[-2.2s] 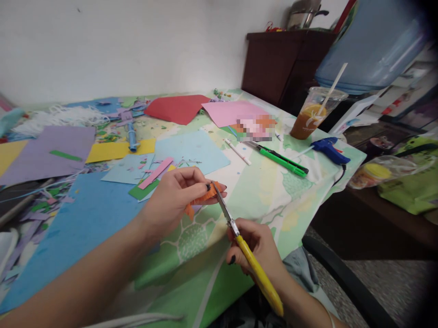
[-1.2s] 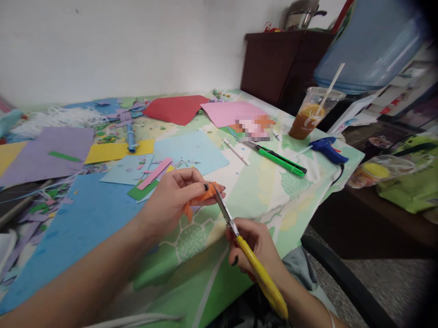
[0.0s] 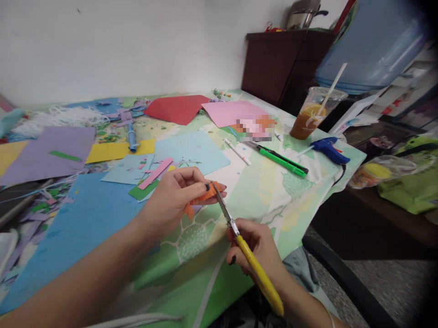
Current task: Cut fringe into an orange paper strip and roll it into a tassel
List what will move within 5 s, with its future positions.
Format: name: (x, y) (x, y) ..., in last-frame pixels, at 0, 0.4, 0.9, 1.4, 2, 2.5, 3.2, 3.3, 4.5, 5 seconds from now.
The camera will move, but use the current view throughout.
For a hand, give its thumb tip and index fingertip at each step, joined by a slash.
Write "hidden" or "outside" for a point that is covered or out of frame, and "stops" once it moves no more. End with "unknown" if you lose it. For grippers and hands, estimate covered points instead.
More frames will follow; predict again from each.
right hand: (217, 260)/(235, 247) (218, 262)/(236, 247) (225, 263)/(237, 247) (220, 260)/(236, 247) (217, 262)/(235, 247) (231, 263)/(237, 246) (220, 260)/(237, 248) (220, 260)/(237, 248) (215, 261)/(235, 248) (225, 260)/(237, 247)

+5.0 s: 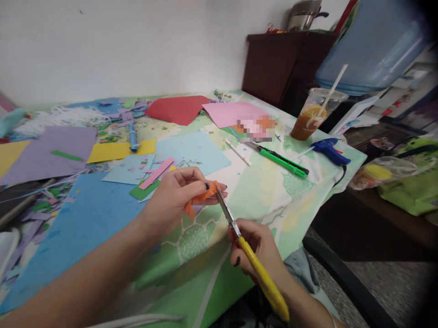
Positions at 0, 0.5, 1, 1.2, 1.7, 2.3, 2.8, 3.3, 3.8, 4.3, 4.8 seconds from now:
right hand: (226, 261)/(238, 247) (225, 261)/(239, 247) (224, 261)/(236, 248) (222, 261)/(237, 248) (218, 264)/(237, 248) (221, 265)/(238, 248) (221, 264)/(238, 247) (219, 262)/(237, 248) (217, 262)/(235, 248) (225, 261)/(237, 247) (221, 262)/(237, 249)

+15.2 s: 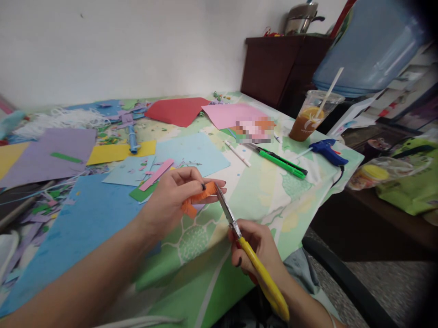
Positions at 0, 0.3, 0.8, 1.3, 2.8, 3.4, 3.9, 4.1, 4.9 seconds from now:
scissors with yellow and red handles: (242, 241) (241, 240) (240, 240) (241, 240) (239, 240) (239, 241) (240, 240) (240, 240) (270, 199)
orange paper strip: (201, 195) (200, 194) (202, 195) (202, 195) (201, 196) (200, 196) (201, 195) (201, 195) (197, 180)
left hand: (212, 183)/(202, 192) (210, 184)/(204, 192) (213, 183)/(204, 192) (212, 183)/(204, 192) (211, 183)/(201, 193) (211, 183)/(201, 193) (211, 182)/(201, 193) (211, 182)/(202, 192) (205, 168)/(205, 172)
right hand: (226, 261)/(237, 246) (222, 263)/(237, 247) (223, 262)/(236, 247) (220, 264)/(236, 247) (218, 262)/(235, 249) (217, 259)/(235, 248) (218, 262)/(236, 249) (220, 262)/(236, 248) (249, 208)/(262, 202)

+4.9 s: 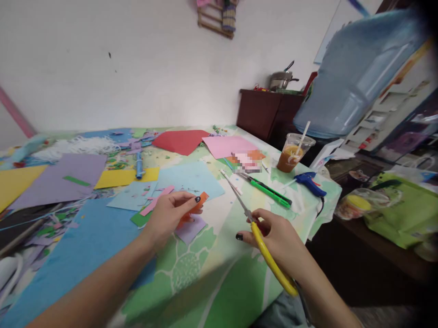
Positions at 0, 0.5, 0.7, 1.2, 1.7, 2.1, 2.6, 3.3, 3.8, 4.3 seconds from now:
scissors with yellow and red handles: (255, 228) (235, 193) (226, 189) (230, 195) stops
orange paper strip: (194, 209) (196, 210) (193, 202) (187, 199) (189, 193) (196, 181) (195, 179) (205, 187) stops
left hand: (202, 198)/(202, 201) (205, 198)/(203, 207) (200, 193)/(198, 199) (193, 191)/(191, 196) (191, 191)/(190, 193) (187, 189)/(187, 191) (186, 187)/(184, 190) (178, 194)/(180, 190) (163, 184)/(161, 186) (157, 207)/(156, 207)
right hand: (238, 236)/(250, 231) (239, 195)/(235, 189) (230, 196)/(227, 189) (207, 168)/(204, 167) (195, 182)/(196, 184) (205, 170)/(205, 172) (208, 169)/(208, 169) (207, 178)/(208, 178) stops

